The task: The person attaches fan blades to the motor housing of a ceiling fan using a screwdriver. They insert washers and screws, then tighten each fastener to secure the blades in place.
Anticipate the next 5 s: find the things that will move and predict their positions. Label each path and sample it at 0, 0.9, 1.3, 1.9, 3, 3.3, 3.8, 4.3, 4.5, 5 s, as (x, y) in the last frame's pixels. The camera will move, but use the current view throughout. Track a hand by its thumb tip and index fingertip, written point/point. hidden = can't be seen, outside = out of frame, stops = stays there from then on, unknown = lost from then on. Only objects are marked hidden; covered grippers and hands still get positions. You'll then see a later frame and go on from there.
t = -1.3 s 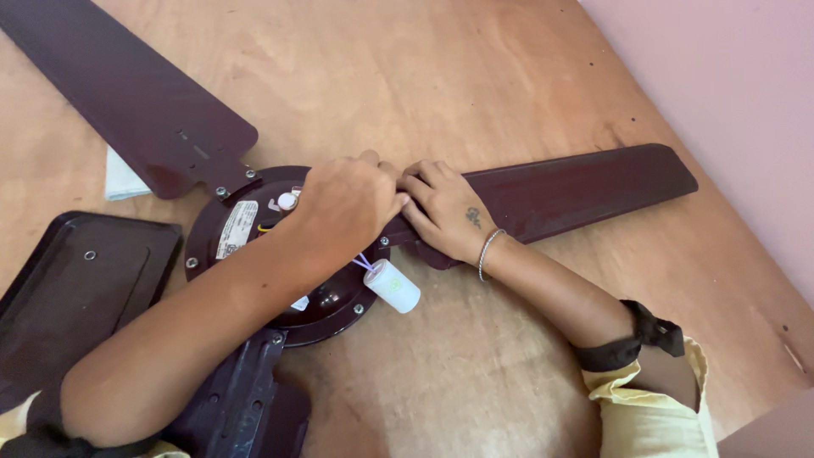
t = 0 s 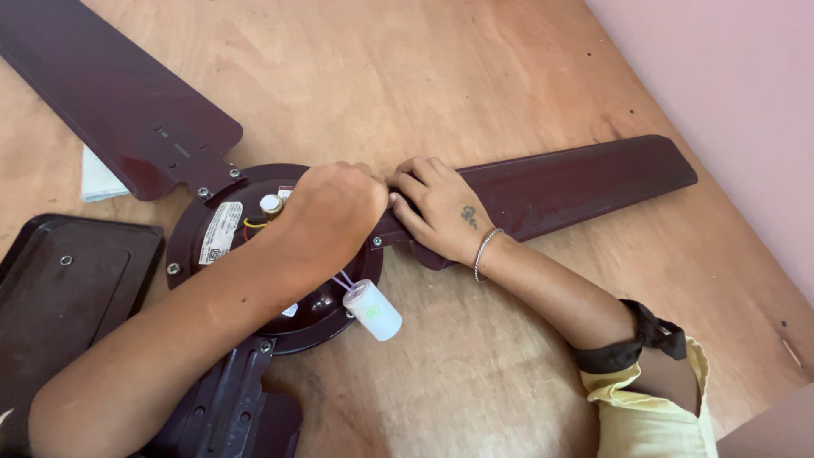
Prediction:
dark maroon fan blade: (557, 191) (557, 190) (555, 191) (555, 191) (554, 191) (554, 192) (558, 191) (558, 185) (543, 185) (536, 183)
left hand: (363, 203)/(366, 206) (364, 203)/(364, 208) (360, 207)/(363, 199) (367, 215)/(365, 203) (369, 216)/(375, 199) (370, 219)/(374, 201) (363, 223)/(367, 214) (356, 211)/(361, 205) (344, 211)/(353, 200) (346, 199)/(360, 191)
right hand: (395, 200)/(391, 182) (394, 199)/(390, 182) (394, 201)/(390, 181) (395, 200)/(390, 181) (396, 203)/(392, 182) (395, 202)/(391, 181) (397, 199)/(393, 181) (409, 244)/(406, 205) (407, 262)/(401, 218) (414, 264)/(401, 224)

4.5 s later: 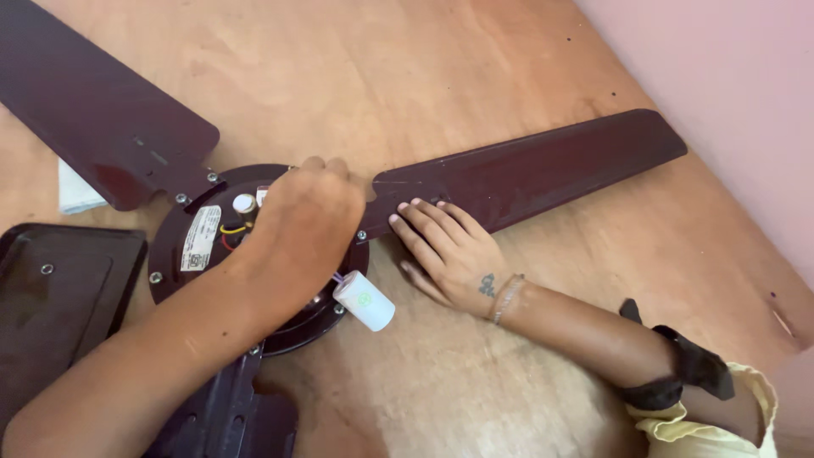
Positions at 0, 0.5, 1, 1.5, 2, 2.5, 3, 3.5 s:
left hand: (334, 212)/(343, 201) (336, 201)/(349, 192) (346, 207)/(341, 193) (338, 202)/(358, 195) (342, 213)/(342, 196) (361, 189)/(340, 183) (342, 205)/(358, 194) (362, 199)/(351, 193)

